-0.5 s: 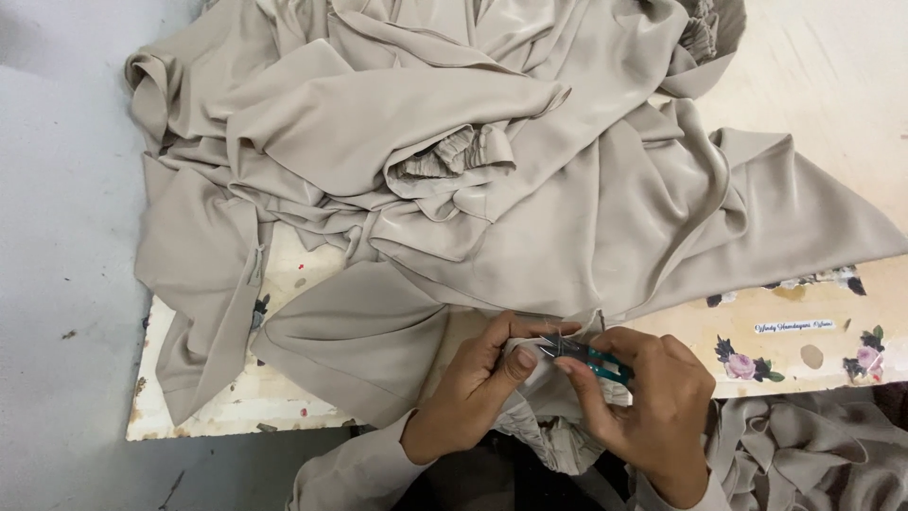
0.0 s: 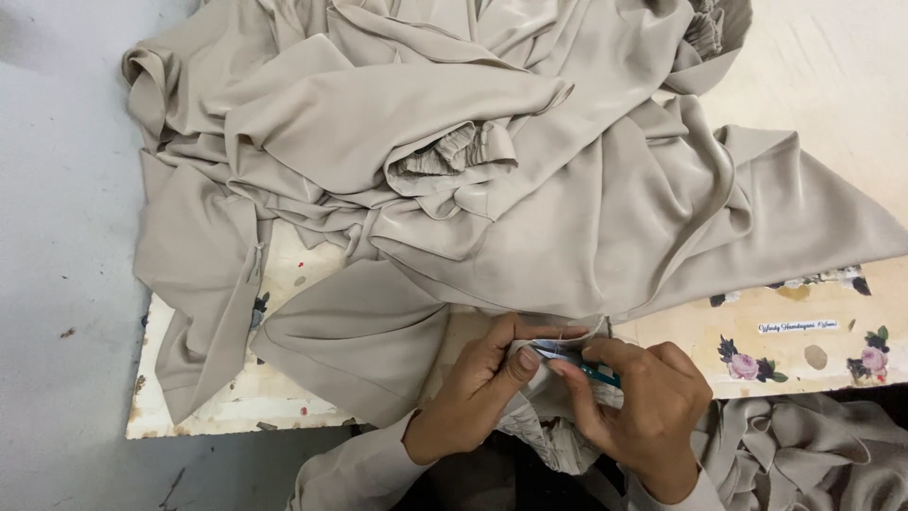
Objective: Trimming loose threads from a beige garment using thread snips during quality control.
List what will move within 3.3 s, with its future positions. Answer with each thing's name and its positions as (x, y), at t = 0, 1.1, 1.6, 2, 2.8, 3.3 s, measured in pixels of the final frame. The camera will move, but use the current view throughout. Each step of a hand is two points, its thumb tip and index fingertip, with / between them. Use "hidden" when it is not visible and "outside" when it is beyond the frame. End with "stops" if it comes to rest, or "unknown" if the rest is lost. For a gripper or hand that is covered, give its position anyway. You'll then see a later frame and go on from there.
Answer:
teal thread snips: (582, 363) (696, 314) (548, 336) (538, 311) (607, 299) (653, 291)
beige garment with elastic waistband: (542, 400) (490, 372) (434, 374) (451, 363) (525, 351) (523, 324)
left hand: (537, 351)/(574, 331) (434, 326)/(497, 311) (377, 336)/(441, 324) (391, 390)/(385, 359) (382, 415)/(425, 321) (495, 352)/(499, 259)
right hand: (552, 353)/(594, 352) (675, 270)/(636, 312) (500, 362)/(507, 302) (560, 284)/(554, 287) (796, 267)/(784, 288) (617, 312)/(656, 264)

